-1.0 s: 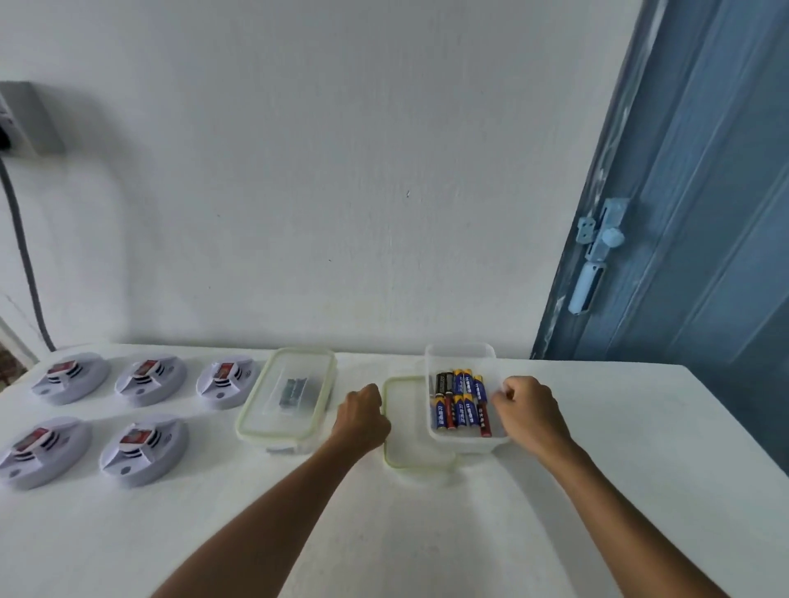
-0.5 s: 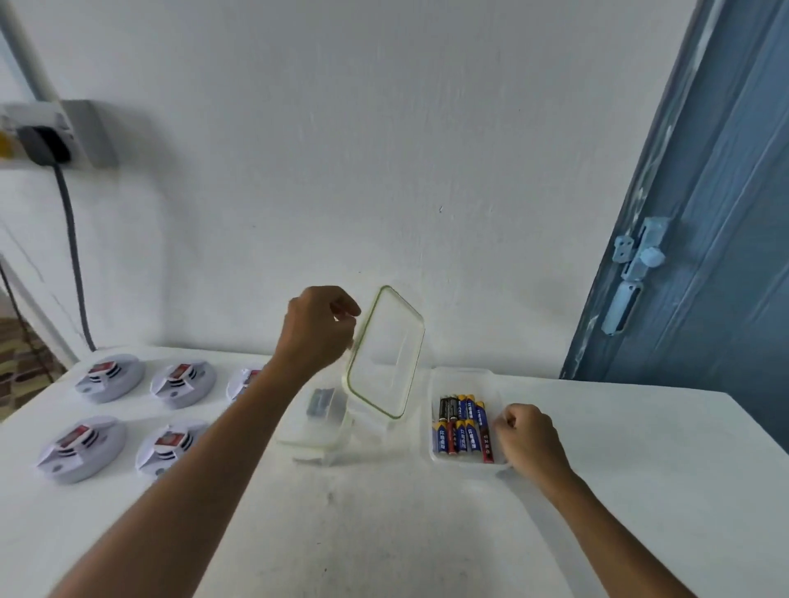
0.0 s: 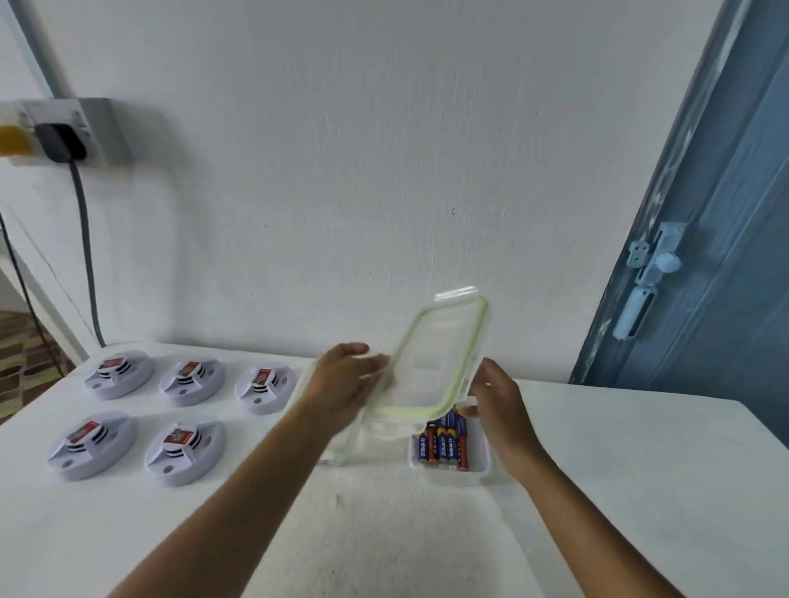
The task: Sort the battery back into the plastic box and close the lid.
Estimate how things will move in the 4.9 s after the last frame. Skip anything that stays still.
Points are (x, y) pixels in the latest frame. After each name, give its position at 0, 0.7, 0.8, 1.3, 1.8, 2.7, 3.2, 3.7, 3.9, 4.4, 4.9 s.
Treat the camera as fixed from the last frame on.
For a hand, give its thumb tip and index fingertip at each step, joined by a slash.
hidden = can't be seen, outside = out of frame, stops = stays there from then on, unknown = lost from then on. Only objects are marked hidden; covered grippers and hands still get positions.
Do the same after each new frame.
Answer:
clear plastic lid with green rim: (430, 359) (456, 388) (453, 400) (446, 418) (449, 419) (446, 414) (448, 417) (445, 415) (438, 417) stops
left hand: (380, 364)/(368, 351) (433, 375)/(416, 356) (421, 398)/(397, 366) (419, 417)/(405, 391) (445, 491)/(452, 429) (436, 432)/(428, 403) (424, 478)/(413, 425) (410, 451)/(422, 415) (453, 478)/(443, 403) (432, 492)/(439, 414) (428, 485)/(436, 416)
right hand: (463, 371)/(458, 365) (488, 368)/(482, 366) (487, 385)/(484, 373) (476, 404)/(488, 382) (451, 487)/(447, 396) (465, 413)/(470, 397) (457, 463)/(472, 410) (451, 437)/(467, 425) (464, 432)/(461, 431) (435, 486)/(439, 436) (432, 478)/(440, 436)

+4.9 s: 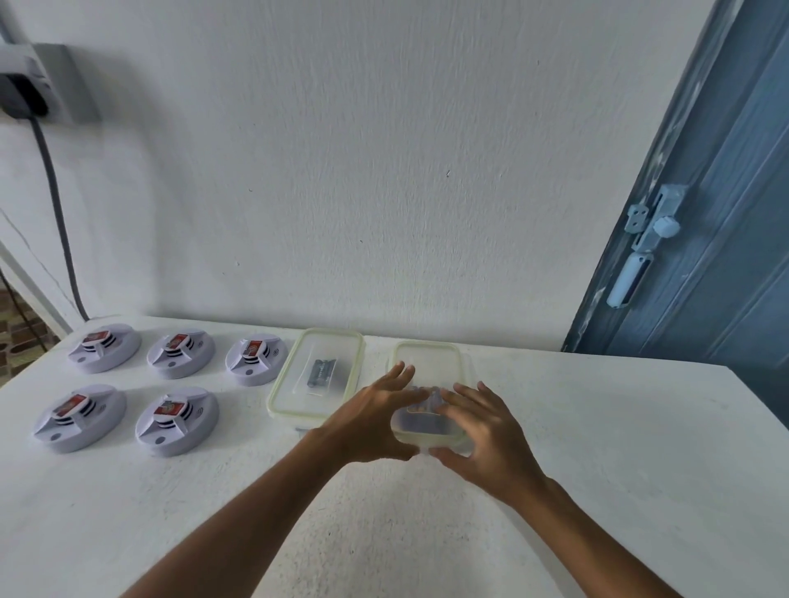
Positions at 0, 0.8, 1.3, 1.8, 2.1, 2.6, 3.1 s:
left hand: (422, 451)/(430, 384) (430, 434)/(421, 374) (418, 439)/(420, 384) (393, 387)/(420, 364) (438, 443)/(422, 371) (424, 459)/(430, 382) (381, 438)/(384, 359)
right hand: (425, 443)/(434, 403) (443, 400)/(458, 392) (448, 435)/(458, 382) (454, 391)/(457, 388) (454, 391)/(455, 376) (412, 459)/(421, 385) (419, 441)/(419, 378)

